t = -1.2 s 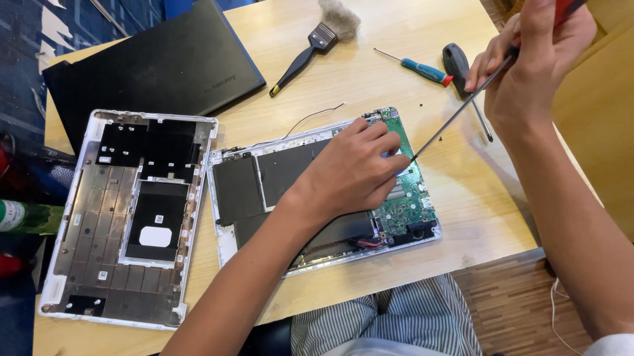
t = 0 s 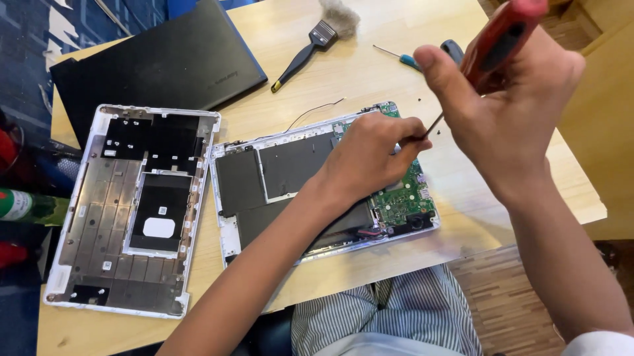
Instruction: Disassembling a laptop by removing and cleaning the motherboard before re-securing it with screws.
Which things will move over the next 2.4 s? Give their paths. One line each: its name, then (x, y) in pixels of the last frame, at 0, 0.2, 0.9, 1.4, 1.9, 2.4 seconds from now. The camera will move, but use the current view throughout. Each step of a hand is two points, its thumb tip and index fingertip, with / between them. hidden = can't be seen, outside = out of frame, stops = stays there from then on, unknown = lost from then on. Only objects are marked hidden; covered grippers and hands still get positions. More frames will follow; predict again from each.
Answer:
long red-handled screwdriver: (477, 71) (508, 69) (531, 81) (534, 86) (534, 89) (534, 98)
left hand: (429, 144)/(418, 148) (424, 143)/(424, 139) (403, 143)/(415, 140) (399, 142)/(416, 142) (402, 150)/(417, 144) (403, 151)/(417, 143)
right hand: (421, 43)/(473, 78) (468, 17)/(499, 65) (501, 44)/(514, 74) (510, 51)/(518, 74) (513, 56)/(526, 79) (522, 63)/(531, 81)

